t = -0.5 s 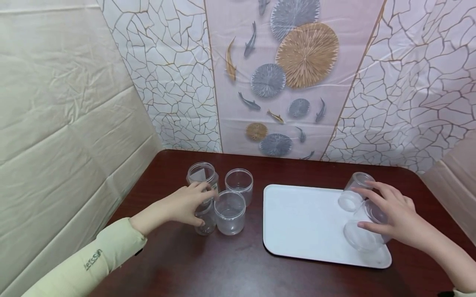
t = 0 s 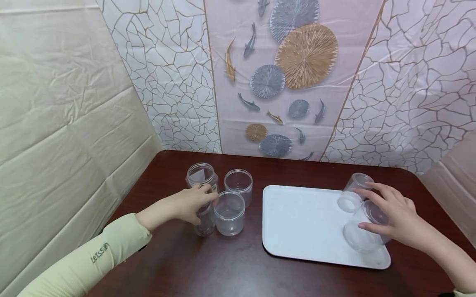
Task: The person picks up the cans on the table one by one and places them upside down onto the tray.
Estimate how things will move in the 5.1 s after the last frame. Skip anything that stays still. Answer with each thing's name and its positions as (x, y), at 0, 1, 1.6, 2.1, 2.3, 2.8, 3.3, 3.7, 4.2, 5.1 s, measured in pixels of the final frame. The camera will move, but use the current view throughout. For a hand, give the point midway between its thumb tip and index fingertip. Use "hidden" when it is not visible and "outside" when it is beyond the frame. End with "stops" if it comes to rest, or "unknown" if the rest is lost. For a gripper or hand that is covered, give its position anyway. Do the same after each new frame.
tall slim clear plastic jar: (203, 215) (194, 203) (194, 180) (200, 157) (206, 151) (229, 153) (247, 160) (274, 177) (287, 186) (295, 193)
left hand: (212, 214) (203, 199) (198, 176) (198, 156) (201, 151) (217, 156) (235, 163) (259, 178) (272, 188) (280, 196)
right hand: (359, 207) (354, 206) (350, 205) (347, 202) (342, 198) (327, 183) (323, 169) (321, 167) (315, 174) (306, 186)

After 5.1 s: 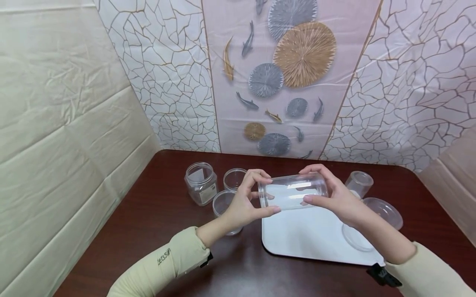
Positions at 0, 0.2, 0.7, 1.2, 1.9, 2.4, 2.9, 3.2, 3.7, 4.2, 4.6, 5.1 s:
tall slim clear plastic jar: (294, 191) (294, 191) (297, 189) (302, 184) (312, 182) (316, 185) stops
left hand: (279, 195) (279, 196) (269, 196) (242, 189) (205, 190) (198, 192) (198, 194) (199, 194) (201, 194) (202, 193) stops
right hand: (305, 185) (305, 184) (308, 182) (313, 176) (318, 172) (314, 181) (317, 182) (315, 182) (314, 182) (314, 184) (314, 184) (312, 180)

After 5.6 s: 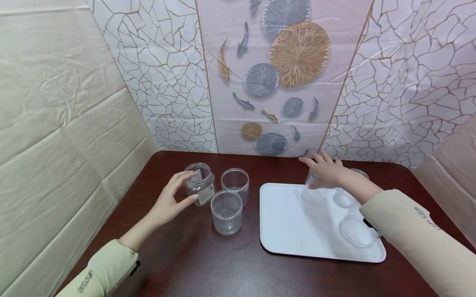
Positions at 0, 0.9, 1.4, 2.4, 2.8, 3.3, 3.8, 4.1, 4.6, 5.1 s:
square clear jar with label: (199, 184) (199, 184) (199, 185) (198, 176) (195, 161) (196, 138) (218, 137) (237, 144) (268, 162) (280, 173)
left hand: (203, 185) (215, 173) (216, 175) (209, 173) (203, 159) (202, 138) (218, 136) (230, 141) (256, 162) (269, 174)
right hand: (307, 172) (308, 197) (306, 221) (303, 224) (301, 222) (298, 217) (305, 185) (314, 156) (311, 146) (299, 164)

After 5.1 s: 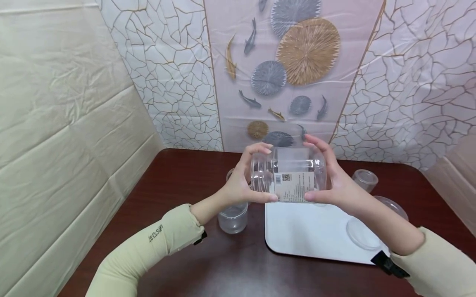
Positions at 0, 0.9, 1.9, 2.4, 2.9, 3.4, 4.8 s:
square clear jar with label: (289, 174) (299, 173) (314, 185) (319, 195) (322, 204) (326, 215) (330, 221)
left hand: (276, 174) (268, 168) (237, 176) (236, 178) (232, 182) (230, 184) (234, 192)
right hand: (307, 165) (314, 164) (317, 175) (317, 189) (319, 199) (321, 210) (324, 217)

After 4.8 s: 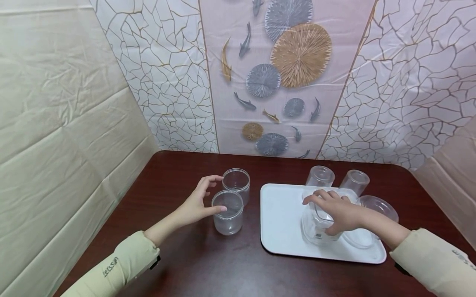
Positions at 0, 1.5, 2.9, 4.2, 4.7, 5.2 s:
wide frosted round plastic jar: (227, 212) (227, 213) (228, 204) (245, 159) (262, 162) (273, 164)
left hand: (229, 193) (244, 206) (241, 198) (235, 149) (246, 153) (255, 158)
right hand: (318, 217) (324, 193) (320, 192) (304, 169) (298, 146) (289, 153)

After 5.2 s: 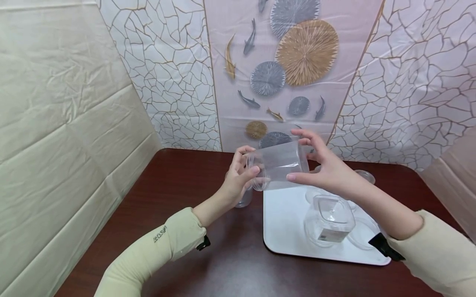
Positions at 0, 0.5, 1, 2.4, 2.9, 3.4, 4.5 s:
wide frosted round plastic jar: (277, 164) (282, 168) (285, 169) (285, 180) (287, 184) (285, 188) (284, 187)
left hand: (260, 158) (263, 161) (265, 164) (230, 168) (230, 170) (230, 172) (232, 174)
right hand: (294, 152) (295, 159) (292, 159) (280, 175) (282, 182) (280, 185) (273, 175)

